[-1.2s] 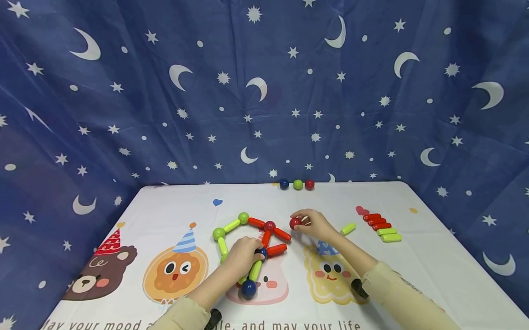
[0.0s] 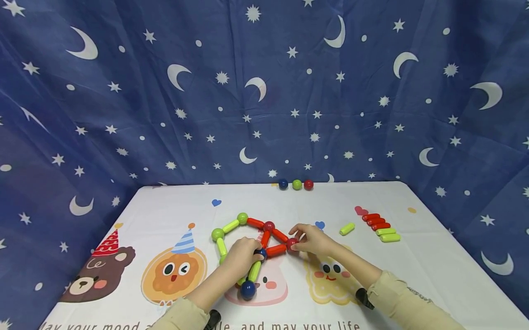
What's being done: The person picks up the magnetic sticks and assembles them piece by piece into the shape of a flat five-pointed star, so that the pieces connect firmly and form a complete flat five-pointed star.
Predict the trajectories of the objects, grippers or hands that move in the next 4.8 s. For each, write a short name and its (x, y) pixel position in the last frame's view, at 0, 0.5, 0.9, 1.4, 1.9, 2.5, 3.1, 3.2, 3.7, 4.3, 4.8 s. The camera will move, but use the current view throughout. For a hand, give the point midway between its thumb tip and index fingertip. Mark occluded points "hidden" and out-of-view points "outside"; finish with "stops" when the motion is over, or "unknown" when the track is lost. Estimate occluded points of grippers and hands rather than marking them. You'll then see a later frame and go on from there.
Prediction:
magnetic stick and ball star frame: (246, 244) (245, 244) (249, 243) (251, 242) (248, 246) (242, 252) stops
red magnetic ball: (293, 245) (292, 245) (294, 247) (286, 268) (273, 288) (249, 297) stops
left hand: (263, 256) (263, 258) (260, 261) (254, 260) (248, 265) (233, 268) (255, 263) (261, 261) (266, 261) stops
right hand: (290, 242) (289, 246) (290, 251) (285, 271) (281, 284) (325, 251) (363, 233) (371, 230) (387, 234) (385, 233) (380, 227)

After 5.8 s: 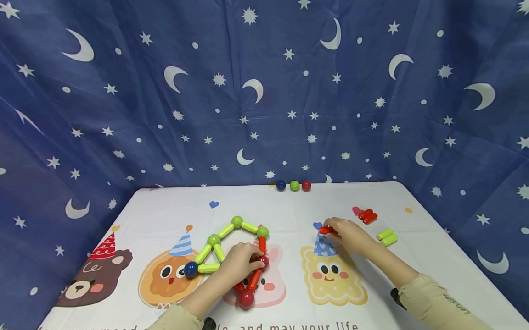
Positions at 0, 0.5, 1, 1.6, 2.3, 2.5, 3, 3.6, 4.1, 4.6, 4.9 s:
red magnetic stick: (326, 230) (296, 247) (276, 256) (277, 252) stops
red magnetic stick: (370, 218) (370, 218) (370, 218) (370, 218) (369, 219) (368, 219) (368, 220) (358, 219) (332, 220) (294, 224) (281, 228)
right hand: (326, 233) (293, 250) (274, 258) (315, 224) (367, 219) (366, 219) (367, 222) (356, 219) (329, 224) (293, 226) (278, 231)

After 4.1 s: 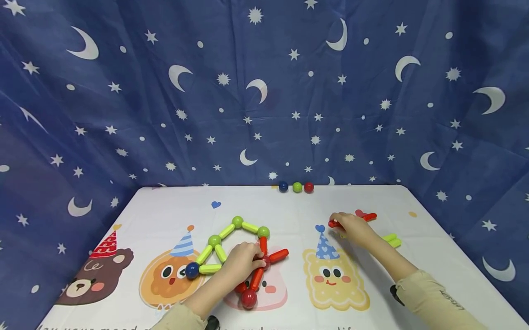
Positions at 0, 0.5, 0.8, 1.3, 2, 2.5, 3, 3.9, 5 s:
red magnetic stick: (336, 223) (297, 226) (283, 230) (273, 236) stops
red magnetic ball: (308, 187) (308, 187) (308, 187) (308, 187) (308, 187) (308, 187) (309, 187) (312, 196) (294, 240)
right hand: (332, 227) (296, 228) (280, 233) (273, 236) (276, 239) (289, 213) (304, 188) (307, 196) (291, 239)

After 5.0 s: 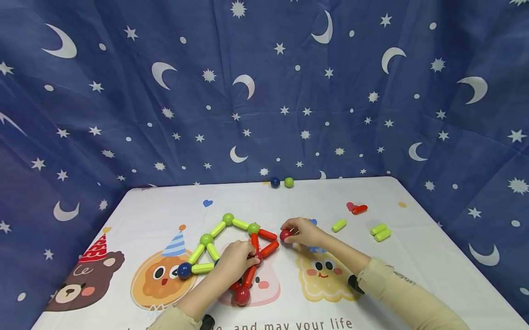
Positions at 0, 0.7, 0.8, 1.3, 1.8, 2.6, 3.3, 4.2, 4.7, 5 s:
magnetic stick and ball star frame: (231, 250) (230, 251) (230, 251) (244, 244) (242, 243) (237, 243) stops
red magnetic ball: (241, 296) hidden hidden hidden (206, 269) (199, 255) (193, 256) stops
red magnetic stick: (269, 249) (269, 249) (269, 249) (274, 261) (258, 269) (238, 273) hidden hidden hidden hidden
red magnetic stick: (268, 235) (268, 235) (268, 235) (279, 246) (272, 258) (256, 267) stops
red magnetic ball: (285, 236) (283, 239) (283, 239) (290, 259) (274, 278) (251, 286) stops
red magnetic stick: (360, 210) (360, 210) (360, 210) (360, 210) (360, 210) (360, 210) (356, 212) (348, 210) (306, 229) (281, 245)
left hand: (256, 263) (258, 270) (258, 277) (231, 281) (210, 272) (207, 254) (262, 253) stops
right hand: (282, 235) (279, 241) (279, 241) (287, 260) (275, 279) (300, 266) (353, 215) (346, 212) (304, 231) (279, 248)

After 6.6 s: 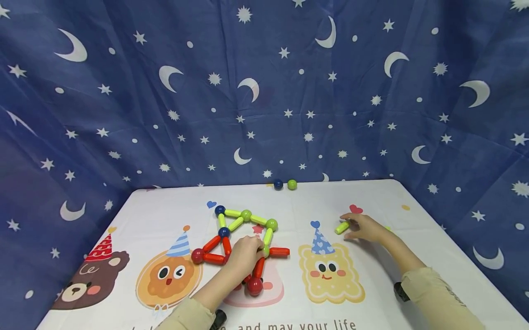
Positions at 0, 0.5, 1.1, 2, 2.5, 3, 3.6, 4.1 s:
lime green magnetic stick: (342, 227) (343, 227) (342, 225) (321, 220) (286, 227) (280, 231) stops
right hand: (340, 229) (341, 229) (343, 227) (322, 222) (289, 229) (283, 234) stops

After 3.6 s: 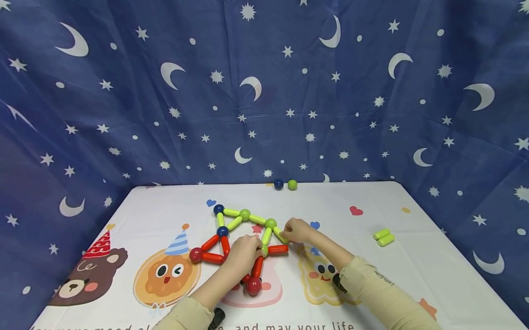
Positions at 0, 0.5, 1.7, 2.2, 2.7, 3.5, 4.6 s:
blue magnetic ball: (279, 184) (279, 184) (279, 184) (279, 184) (279, 184) hidden (288, 198)
right hand: (283, 238) (284, 236) (291, 218) (292, 206) (284, 194) (273, 188) (285, 199)

